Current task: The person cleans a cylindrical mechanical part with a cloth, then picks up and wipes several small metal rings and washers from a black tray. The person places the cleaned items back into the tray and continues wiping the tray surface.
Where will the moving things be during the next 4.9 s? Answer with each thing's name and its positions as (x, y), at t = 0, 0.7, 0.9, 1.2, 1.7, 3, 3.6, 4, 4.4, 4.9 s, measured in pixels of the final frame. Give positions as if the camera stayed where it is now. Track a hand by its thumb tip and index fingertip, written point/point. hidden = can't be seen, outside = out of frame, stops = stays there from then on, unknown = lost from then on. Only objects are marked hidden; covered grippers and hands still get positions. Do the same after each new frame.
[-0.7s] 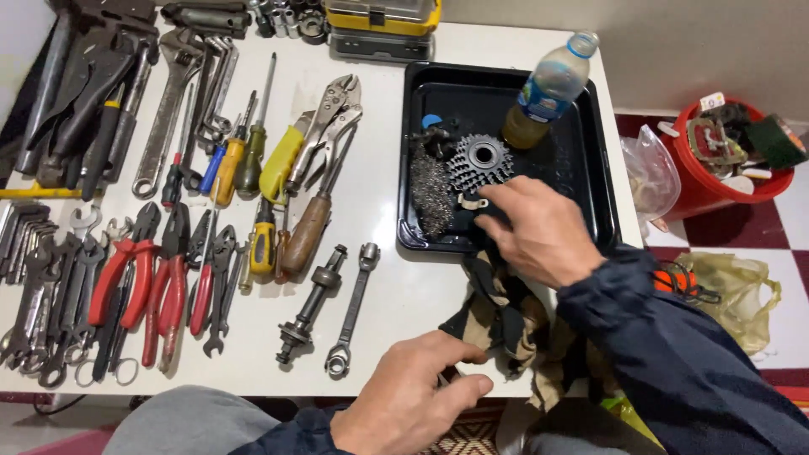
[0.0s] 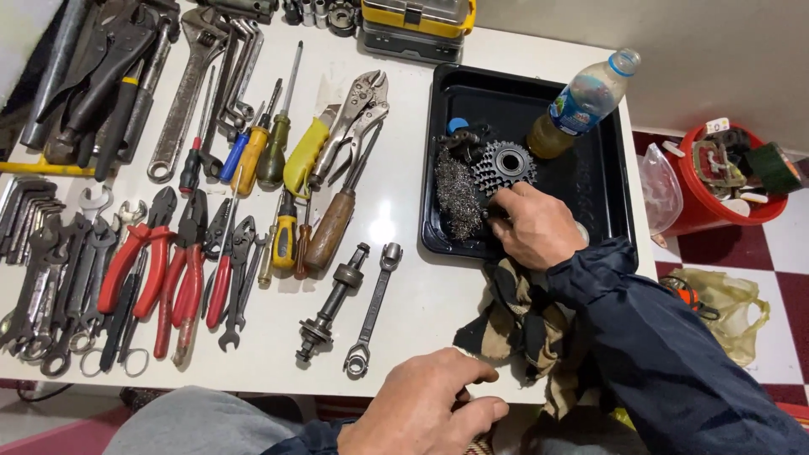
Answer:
small curved metal piece: (567, 219) (640, 229) outside (747, 438) (689, 419) hidden hidden hidden hidden hidden
steel wool scrubber: (456, 196) (456, 196) (456, 196) (456, 196) (456, 196) (456, 196) (456, 196) (452, 178) (452, 147) (451, 165)
left hand: (505, 400)/(494, 373) (501, 413)/(489, 385) (491, 411)/(481, 392) (467, 394)/(463, 372) (425, 373)/(422, 347) (515, 406)/(502, 374) (498, 418)/(490, 381) (476, 422)/(473, 377) (472, 419)/(469, 376) (476, 433)/(470, 389)
right hand: (493, 220)/(493, 203) (652, 233)/(658, 215) (808, 335)/outside (747, 434)/(750, 427) (692, 414)/(693, 415) (744, 324)/(728, 318) (456, 232)/(484, 187) (449, 212)/(475, 171) (449, 176)/(472, 157) (492, 288)/(514, 232)

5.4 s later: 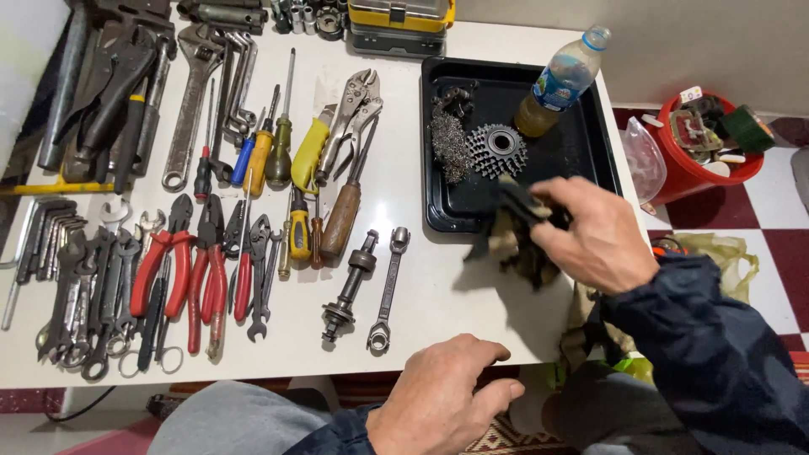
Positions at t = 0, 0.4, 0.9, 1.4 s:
black and tan cloth: (518, 230) (454, 222) (459, 228) (463, 229)
left hand: (519, 384)/(503, 350) (510, 380)/(498, 346) (497, 369)/(483, 340) (498, 371)/(482, 345)
right hand: (536, 227)/(526, 200) (456, 230)/(443, 209) (445, 240)/(447, 212) (451, 247)/(452, 216)

